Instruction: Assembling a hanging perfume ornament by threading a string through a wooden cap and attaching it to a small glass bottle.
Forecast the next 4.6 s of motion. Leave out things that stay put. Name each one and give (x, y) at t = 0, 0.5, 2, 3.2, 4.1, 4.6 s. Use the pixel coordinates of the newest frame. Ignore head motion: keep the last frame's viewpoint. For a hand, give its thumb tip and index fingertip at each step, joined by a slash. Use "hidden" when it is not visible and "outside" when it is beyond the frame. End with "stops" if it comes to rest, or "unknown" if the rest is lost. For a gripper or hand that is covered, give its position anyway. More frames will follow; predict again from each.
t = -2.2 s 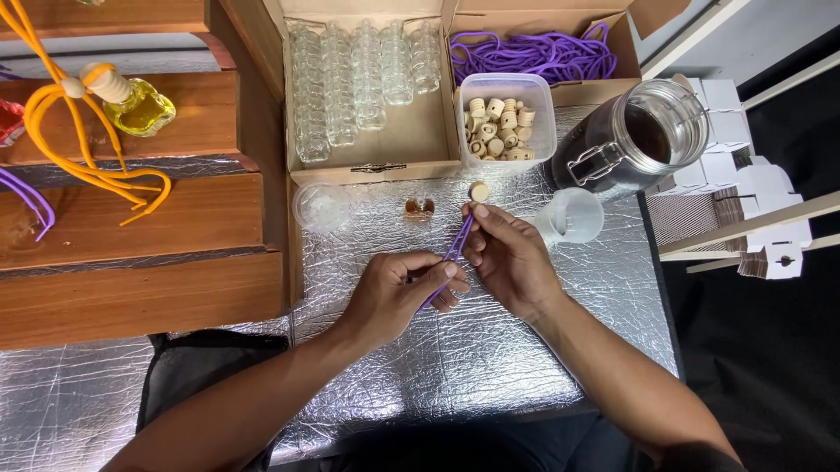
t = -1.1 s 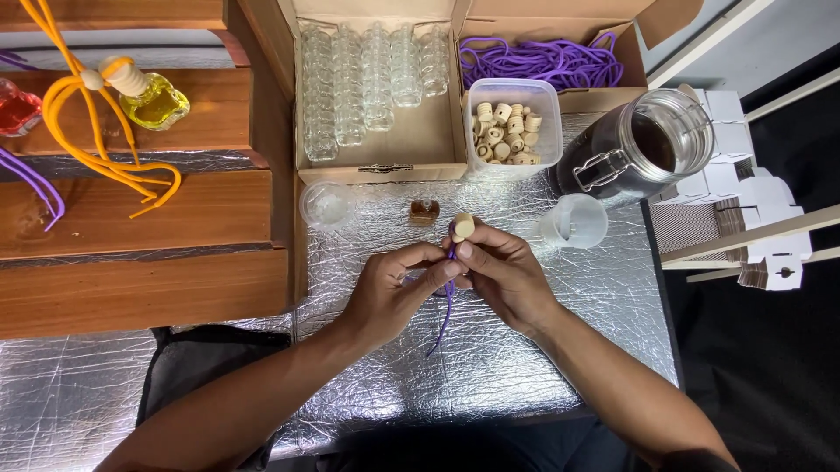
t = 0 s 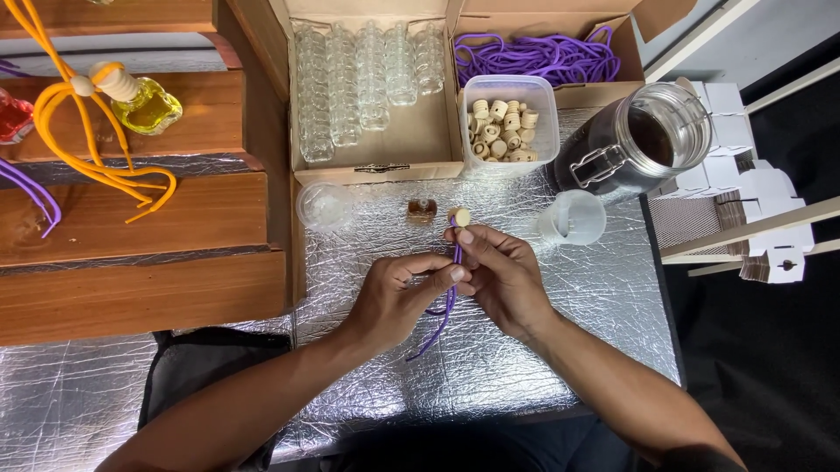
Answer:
wooden bottle cap: (461, 218) (465, 208) (471, 196) (462, 218) (455, 235) (458, 232)
purple cord with wooden bead: (453, 288) (450, 285) (470, 279) (492, 280) (497, 283) (499, 281)
small glass bottle of amber perfume: (420, 210) (420, 210) (420, 210) (438, 242) (443, 251) (447, 249)
left hand: (460, 274)/(474, 282) (461, 272)/(471, 280) (476, 312)/(483, 320) (435, 253)/(441, 226) (443, 261)/(455, 218) (444, 262)/(446, 235)
right hand: (463, 230)/(453, 240) (466, 226)/(453, 233) (472, 209)/(461, 215) (477, 227)/(463, 240) (465, 230)/(457, 205) (468, 234)/(461, 215)

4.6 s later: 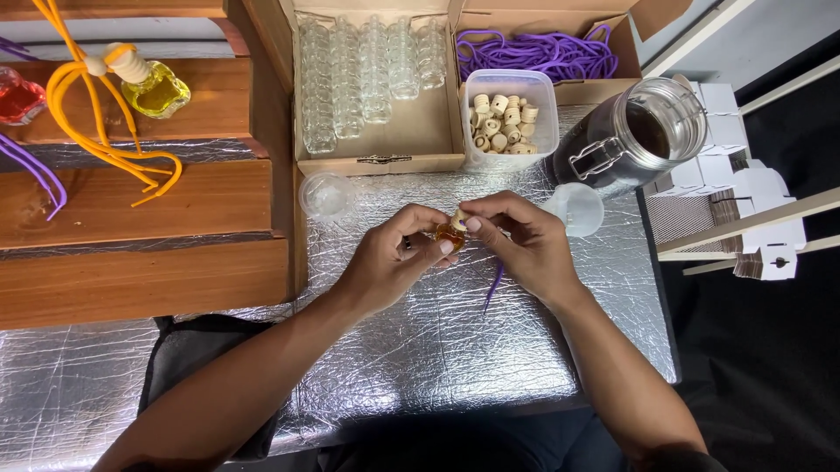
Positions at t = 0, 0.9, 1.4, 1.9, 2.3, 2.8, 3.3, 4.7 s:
wooden bottle cap: (461, 219) (466, 218) (465, 222) (467, 225) (469, 234) (470, 228) (468, 225) (468, 220)
left hand: (447, 249)/(448, 224) (437, 237)/(452, 229) (437, 238)/(467, 243) (434, 234)/(464, 258) (432, 230)/(458, 259) (449, 253)/(454, 227) (437, 232)/(443, 233) (425, 217)/(445, 216)
right hand: (470, 221)/(463, 202) (464, 228)/(463, 202) (474, 229)/(466, 206) (482, 223)/(471, 207) (476, 238)/(469, 220) (473, 233)/(471, 217) (472, 227)/(470, 214) (474, 225)/(471, 209)

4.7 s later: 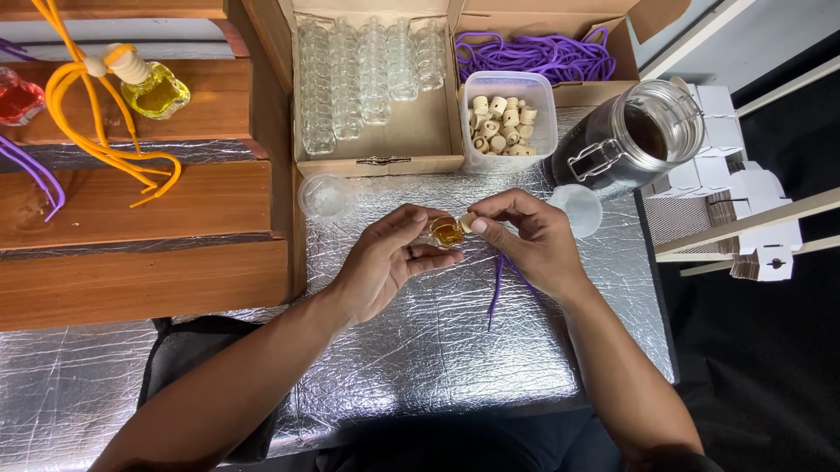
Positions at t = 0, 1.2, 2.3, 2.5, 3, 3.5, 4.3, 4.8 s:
wooden bottle cap: (469, 222) (470, 229) (460, 235) (455, 237) (451, 239) (453, 223) (439, 215) (441, 215)
purple cord with wooden bead: (499, 265) (490, 270) (487, 280) (480, 247) (476, 248) (486, 285) (472, 268) (473, 273)
small glass bottle of amber perfume: (446, 232) (449, 243) (437, 242) (432, 245) (429, 247) (435, 236) (431, 220) (434, 221)
left hand: (426, 218)/(446, 217) (430, 227)/(460, 230) (451, 260)/(445, 236) (451, 258)/(438, 236) (446, 255)/(426, 238) (450, 252)/(436, 233) (428, 230)/(432, 199) (427, 236)/(428, 240)
right hand: (474, 226)/(472, 210) (472, 238)/(458, 218) (460, 241)/(450, 223) (455, 244)/(447, 228) (451, 243)/(441, 227) (455, 229)/(447, 218) (453, 236)/(446, 230) (452, 239)/(447, 238)

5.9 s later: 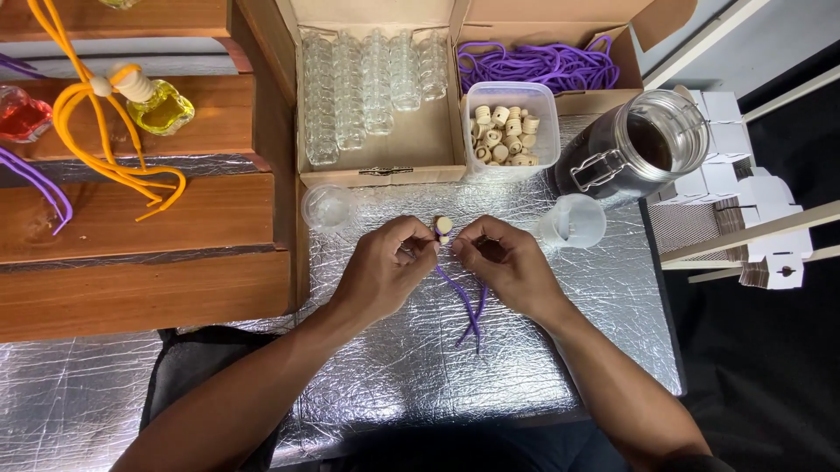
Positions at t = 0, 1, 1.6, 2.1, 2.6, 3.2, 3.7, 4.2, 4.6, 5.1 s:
wooden bottle cap: (444, 224) (444, 221) (443, 224) (447, 232) (451, 238) (454, 238) (474, 205) (458, 211) (450, 207) (441, 197)
purple cord with wooden bead: (462, 292) (453, 286) (451, 291) (422, 231) (428, 240) (429, 246) (404, 215) (389, 209) (379, 213) (371, 211)
small glass bottle of amber perfume: (440, 232) (440, 227) (443, 232) (445, 243) (448, 257) (451, 256) (464, 222) (453, 223) (447, 216) (438, 208)
left hand: (437, 253)/(434, 253) (434, 240)/(427, 234) (447, 253)/(426, 231) (423, 239)/(415, 224) (427, 248)/(433, 246) (433, 253)/(438, 248) (415, 237)/(416, 204) (417, 252)/(427, 219) (420, 248)/(432, 219) (415, 242)/(424, 208)
right hand: (455, 248)/(455, 252) (454, 266)/(446, 279) (450, 264)/(446, 204) (453, 252)/(443, 234) (464, 262)/(446, 245) (468, 258)/(449, 239) (479, 232)/(468, 209) (463, 232)/(456, 211) (459, 222)/(452, 194) (466, 229)/(452, 207)

